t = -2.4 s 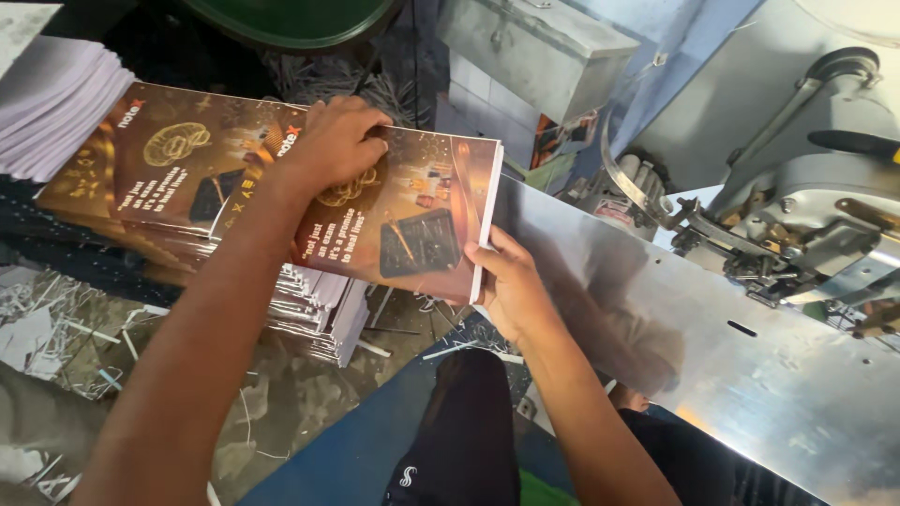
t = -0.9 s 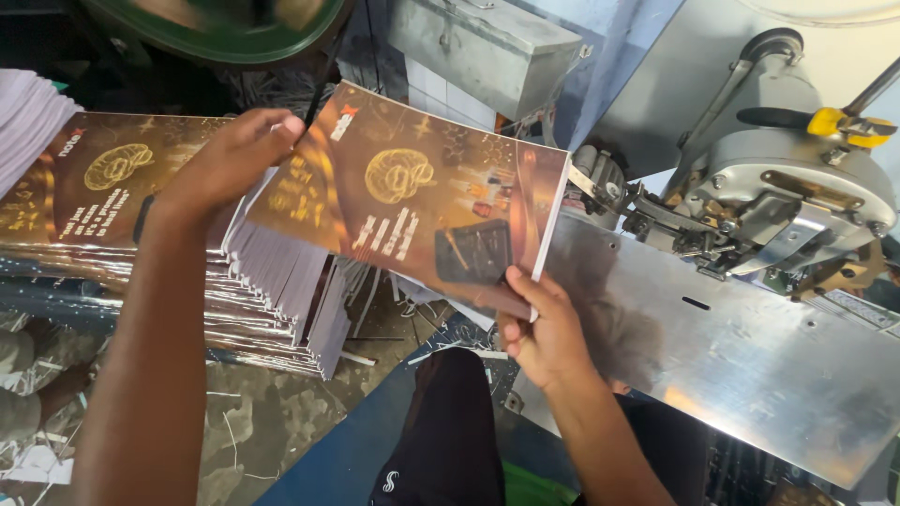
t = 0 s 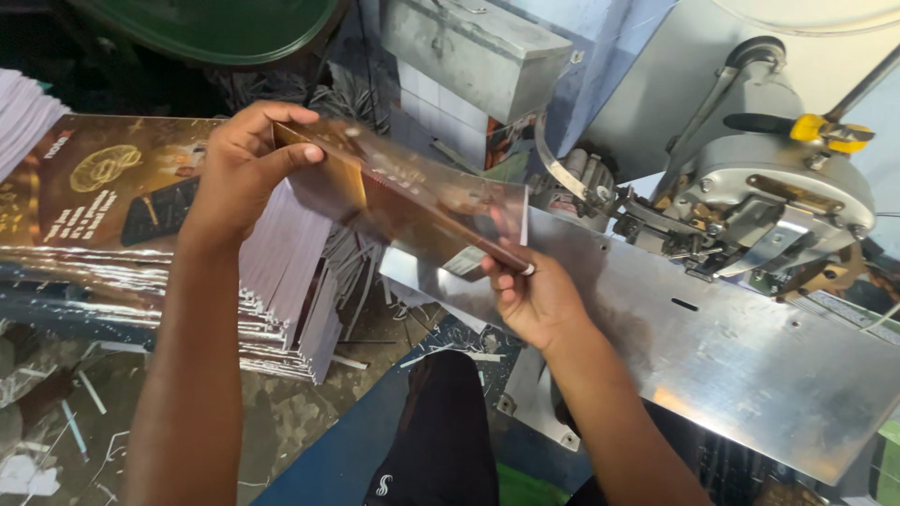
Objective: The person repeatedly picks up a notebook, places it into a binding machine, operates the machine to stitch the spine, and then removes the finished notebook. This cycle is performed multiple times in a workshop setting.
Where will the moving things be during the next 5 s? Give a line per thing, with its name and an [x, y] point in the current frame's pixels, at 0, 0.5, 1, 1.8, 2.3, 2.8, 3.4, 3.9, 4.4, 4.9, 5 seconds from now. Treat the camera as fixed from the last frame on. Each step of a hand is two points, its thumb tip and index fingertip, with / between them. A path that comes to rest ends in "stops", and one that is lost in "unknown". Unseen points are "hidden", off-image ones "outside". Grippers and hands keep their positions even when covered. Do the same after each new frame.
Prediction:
brown notebook with gold brain cover: [408, 204] [441, 212] [463, 236] [464, 255] [498, 267] [537, 284] [574, 303] [592, 306] [602, 314] stops
left hand: [318, 153]/[318, 120] [381, 127]/[379, 112] [423, 155]/[413, 125] [430, 170]/[428, 162] [465, 179]/[459, 173] [504, 194]/[496, 187] [536, 210]/[527, 205] [554, 216]/[545, 209] [568, 226]/[561, 212] [565, 227]/[556, 212] [563, 227]/[554, 210]
right hand: [511, 243]/[499, 249] [556, 201]/[528, 213] [557, 230]/[548, 258] [559, 241]/[563, 271] [598, 252]/[601, 289] [642, 270]/[645, 303] [682, 289]/[682, 321] [700, 304]/[744, 301] [716, 309]/[732, 283] stops

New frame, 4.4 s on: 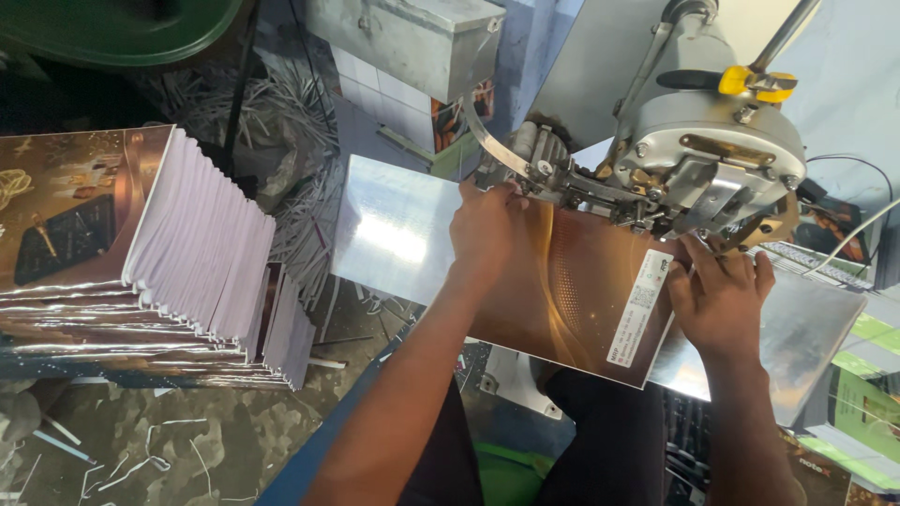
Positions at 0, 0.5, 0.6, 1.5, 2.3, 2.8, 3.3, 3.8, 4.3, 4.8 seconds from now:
brown notebook with gold brain cover: [565, 288] [569, 289] [569, 290] [576, 293] [614, 309] [625, 305] [633, 309] [641, 315] [660, 318] [679, 328]
left hand: [522, 202]/[515, 189] [519, 203]/[509, 189] [517, 203]/[506, 187] [523, 216]/[513, 187] [552, 233]/[532, 197] [556, 234]/[540, 203] [562, 243]/[551, 206] [566, 248]/[559, 212] [577, 261]/[585, 229] [590, 271]/[604, 236]
right hand: [674, 270]/[687, 242] [672, 273]/[682, 242] [672, 274]/[682, 241] [681, 277]/[690, 244] [725, 292]/[741, 267] [680, 285]/[680, 241] [692, 283]/[686, 242] [700, 287]/[696, 245] [705, 281]/[717, 265] [645, 274]/[676, 239]

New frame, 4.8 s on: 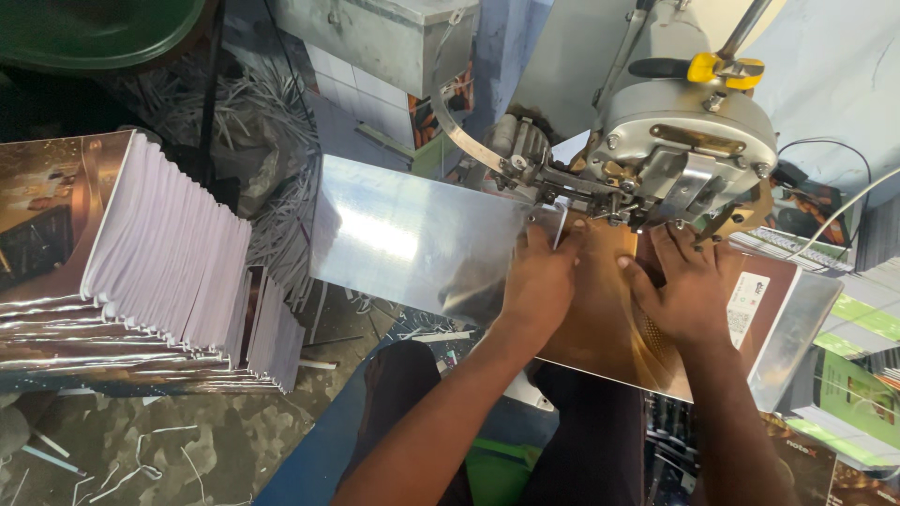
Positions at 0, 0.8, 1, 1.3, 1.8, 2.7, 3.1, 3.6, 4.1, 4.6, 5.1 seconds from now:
brown notebook with gold brain cover: [658, 312] [679, 310] [682, 310] [683, 313] [683, 321] [823, 344] outside outside [890, 377] [869, 358] [845, 353]
left hand: [572, 260]/[584, 224] [591, 263]/[602, 232] [594, 264]/[606, 230] [596, 267]/[607, 233] [597, 265]/[608, 233] [767, 352]/[729, 293] outside outside [794, 319]/[794, 326] [766, 299]/[764, 306] [756, 288]/[756, 295]
right hand: [624, 261]/[654, 225] [641, 265]/[663, 227] [646, 266]/[666, 227] [648, 269]/[670, 229] [665, 282]/[678, 233] [841, 323]/[870, 280] outside outside [815, 404]/[810, 346] [788, 401]/[818, 367] [888, 455]/[868, 439]

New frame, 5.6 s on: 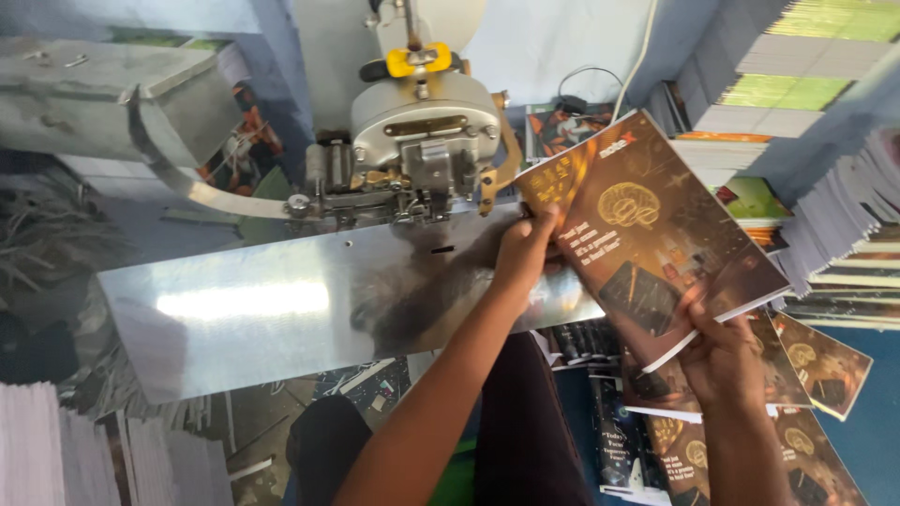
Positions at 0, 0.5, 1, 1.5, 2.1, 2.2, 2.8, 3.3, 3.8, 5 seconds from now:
brown notebook with gold brain cover: [650, 239] [767, 288] [757, 307] [706, 352] [683, 344] stops
left hand: [553, 211]/[564, 226] [565, 230]/[559, 223] [559, 230]/[555, 219] [551, 237]/[551, 221] [552, 238]/[551, 223] [549, 241]/[548, 229] [463, 268]/[458, 253] [378, 266]/[368, 248] [311, 278]/[292, 257] outside
right hand: [699, 311]/[709, 290] [786, 354]/[802, 342] [778, 364]/[794, 358] [734, 377]/[730, 380] [784, 286]/[773, 286] [777, 265]/[766, 264] [594, 254]/[601, 220] [488, 265]/[487, 226] [369, 293]/[344, 263] [279, 283]/[269, 230]

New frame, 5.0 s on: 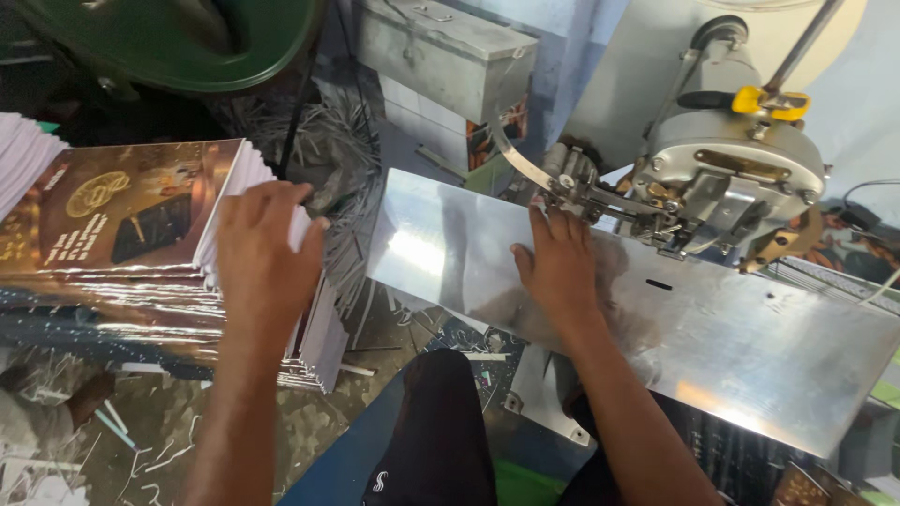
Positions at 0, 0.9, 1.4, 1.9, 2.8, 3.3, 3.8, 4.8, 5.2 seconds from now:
brown notebook with gold brain cover: [120, 207] [113, 202] [169, 207] [243, 219] [300, 225] [298, 223] [330, 229] [378, 212] [387, 189]
left hand: [321, 227]/[304, 191] [215, 270]/[202, 234] [259, 276]/[263, 245] [330, 288]/[322, 248] [309, 163]/[306, 166] [301, 157]/[298, 153] [336, 161]/[333, 153] [271, 243]/[251, 193] [288, 174]/[272, 137]
right hand: [514, 251]/[534, 204] [510, 248]/[530, 207] [455, 241]/[474, 199] [348, 241]/[340, 241] [396, 258]/[394, 234] [400, 259]/[425, 220] [431, 273]/[417, 260] [499, 249]/[491, 253] [506, 219]/[483, 204]

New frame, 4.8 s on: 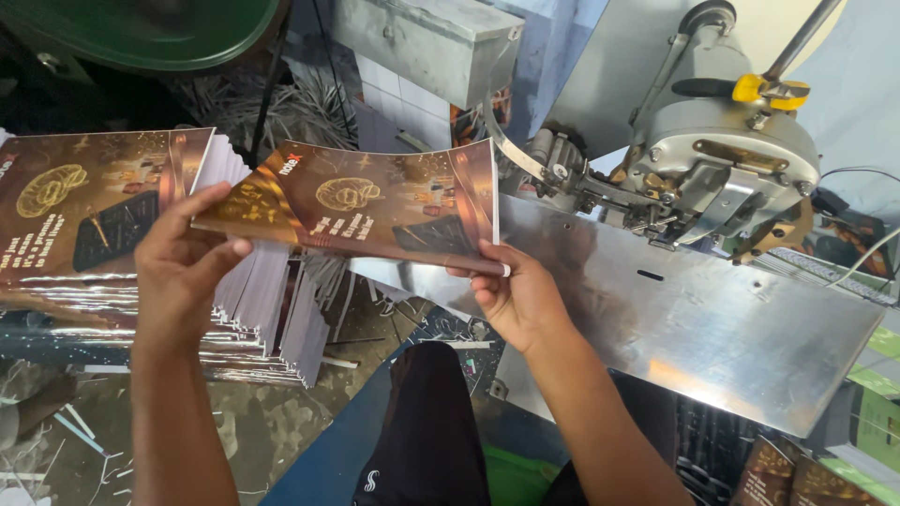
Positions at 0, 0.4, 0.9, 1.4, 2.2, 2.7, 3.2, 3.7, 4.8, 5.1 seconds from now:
brown notebook with gold brain cover: [363, 208] [372, 184] [413, 216] [431, 236] [489, 260] [520, 271] [558, 283] [559, 281] [567, 288] [569, 288]
left hand: [247, 242]/[223, 187] [263, 166]/[245, 126] [350, 139]/[348, 114] [378, 167]/[374, 139] [440, 189]/[408, 172] [467, 197]/[440, 188] [502, 209]/[488, 180] [504, 210]/[489, 180] [508, 216]/[507, 183] [508, 218]/[507, 183]
right hand: [490, 242]/[482, 247] [497, 211]/[473, 196] [538, 202]/[496, 212] [526, 224]/[522, 247] [595, 243]/[591, 256] [627, 254]/[621, 269] [667, 269]/[674, 292] [671, 273]/[685, 234] [674, 276]/[682, 237] [679, 280]/[688, 242]

